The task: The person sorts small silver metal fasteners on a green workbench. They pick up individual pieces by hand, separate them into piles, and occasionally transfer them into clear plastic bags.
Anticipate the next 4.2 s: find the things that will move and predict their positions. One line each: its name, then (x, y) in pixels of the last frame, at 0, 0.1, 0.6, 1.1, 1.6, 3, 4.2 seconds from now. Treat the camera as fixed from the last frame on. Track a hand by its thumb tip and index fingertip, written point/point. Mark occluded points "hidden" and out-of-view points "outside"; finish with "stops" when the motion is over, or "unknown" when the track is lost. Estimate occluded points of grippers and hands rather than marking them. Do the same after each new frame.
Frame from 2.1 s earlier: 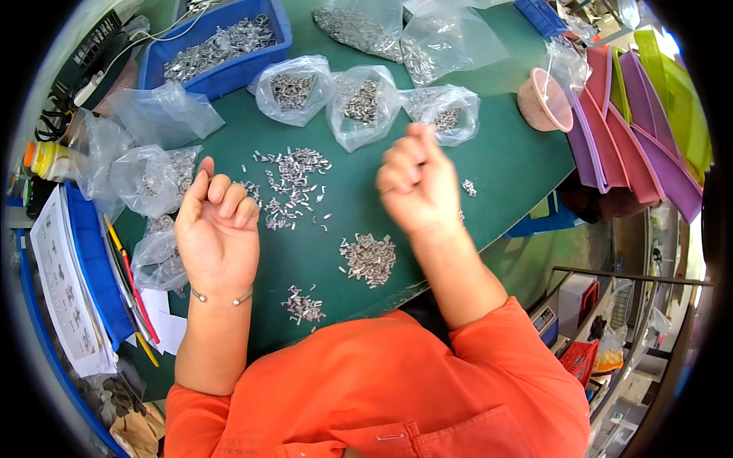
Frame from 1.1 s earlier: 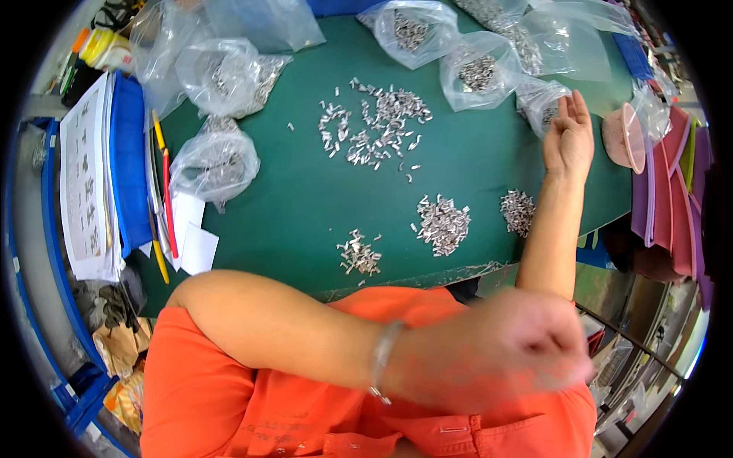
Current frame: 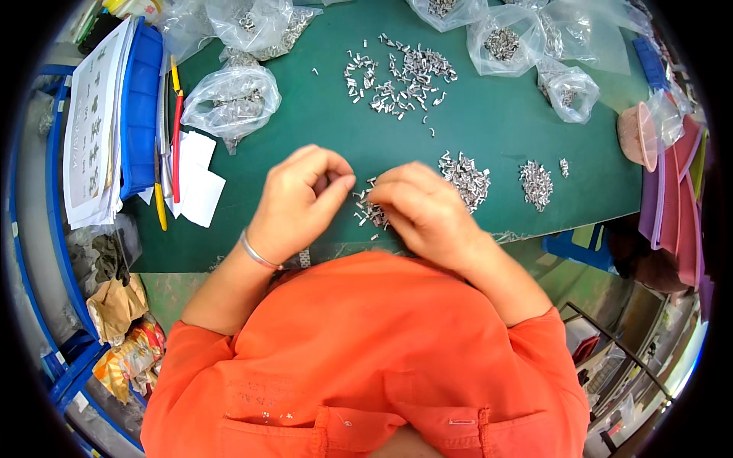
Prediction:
small silver metal fastener: (432, 132) (432, 132) (431, 132) (419, 117) (453, 129) (537, 174) hidden
right hand: (401, 198)/(384, 191) (416, 190)/(402, 182) (439, 134)/(442, 122) (435, 125)/(431, 119) (464, 129)/(463, 122) (543, 177)/(544, 170) (450, 143)/(474, 133)

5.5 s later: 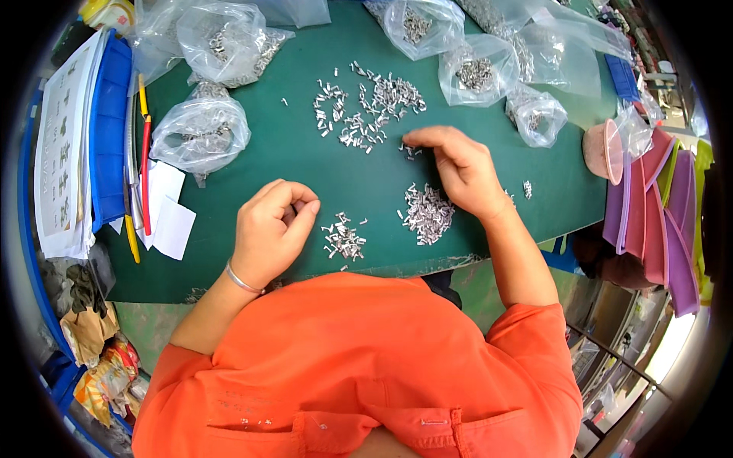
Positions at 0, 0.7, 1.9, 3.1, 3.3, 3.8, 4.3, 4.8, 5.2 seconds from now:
small silver metal fastener: hidden hidden (403, 144) (425, 161) (424, 161) (433, 189) hidden hidden hidden
small silver metal fastener: hidden hidden hidden hidden hidden hidden (406, 159) (453, 160) (501, 193)
left hand: (312, 205)/(310, 204) (349, 183)/(351, 177) (381, 146)/(389, 140) (285, 68)/(288, 60) (357, 123)/(364, 116) (380, 146)/(386, 140) (375, 159)/(382, 155) (393, 159)/(404, 152) (396, 151)/(405, 147)
right hand: (441, 153)/(417, 137) (437, 158)/(439, 143) (410, 150)/(414, 138) (435, 161)/(437, 156) (429, 163)/(435, 157) (445, 191)/(448, 185) (419, 160)/(422, 152) (456, 162)/(462, 151) (508, 198)/(510, 193)

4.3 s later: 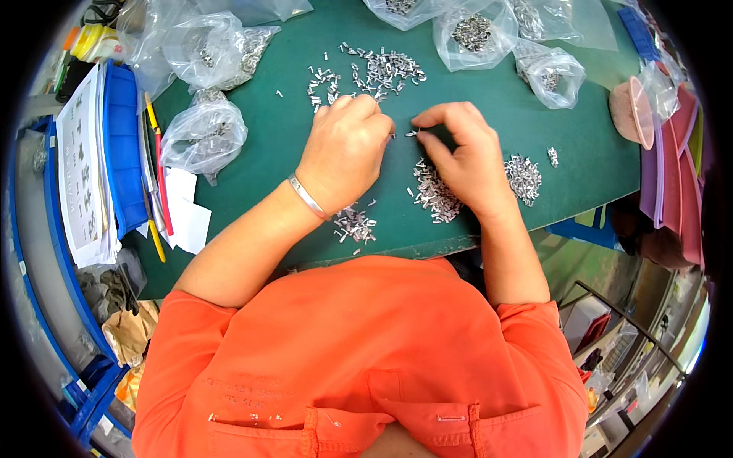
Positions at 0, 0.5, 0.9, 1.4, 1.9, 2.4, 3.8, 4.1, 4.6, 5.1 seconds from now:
small silver metal fastener: (412, 134) (464, 129) (524, 162) hidden hidden hidden hidden hidden hidden hidden
left hand: (381, 137)/(387, 132) (399, 135)/(408, 127) (403, 127)/(411, 122) (398, 142)/(404, 132) (395, 143)/(398, 129) (350, 205)/(356, 199) (356, 135)/(363, 129) (354, 136)/(361, 128) (320, 157)/(323, 147) (327, 154)/(327, 145)
right hand: (427, 133)/(427, 125) (468, 132)/(472, 119) (532, 167)/(533, 162) (431, 134)/(437, 126) (425, 143)/(432, 133) (422, 148)/(428, 142) (413, 135)/(407, 122) (400, 141)/(400, 128) (391, 133)/(390, 124) (504, 147)/(505, 137)

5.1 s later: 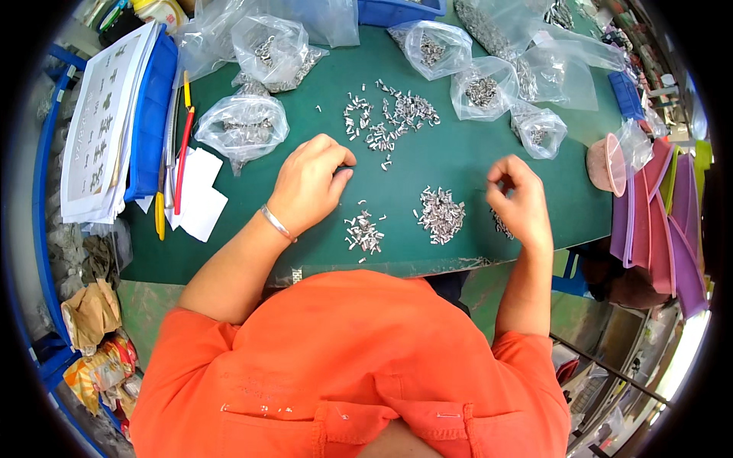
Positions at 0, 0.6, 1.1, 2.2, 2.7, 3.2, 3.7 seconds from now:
left hand: (344, 171)/(348, 163) (349, 169)/(350, 160) (349, 168)/(351, 159) (344, 163)/(350, 153) (349, 163)/(353, 152) (359, 162)/(360, 139) (374, 142)/(379, 137)
right hand: (493, 186)/(495, 177) (401, 162)/(404, 152) (393, 167)/(393, 165) (386, 148)/(385, 136) (388, 148)/(387, 141) (390, 147)/(388, 141) (419, 137)/(420, 134)

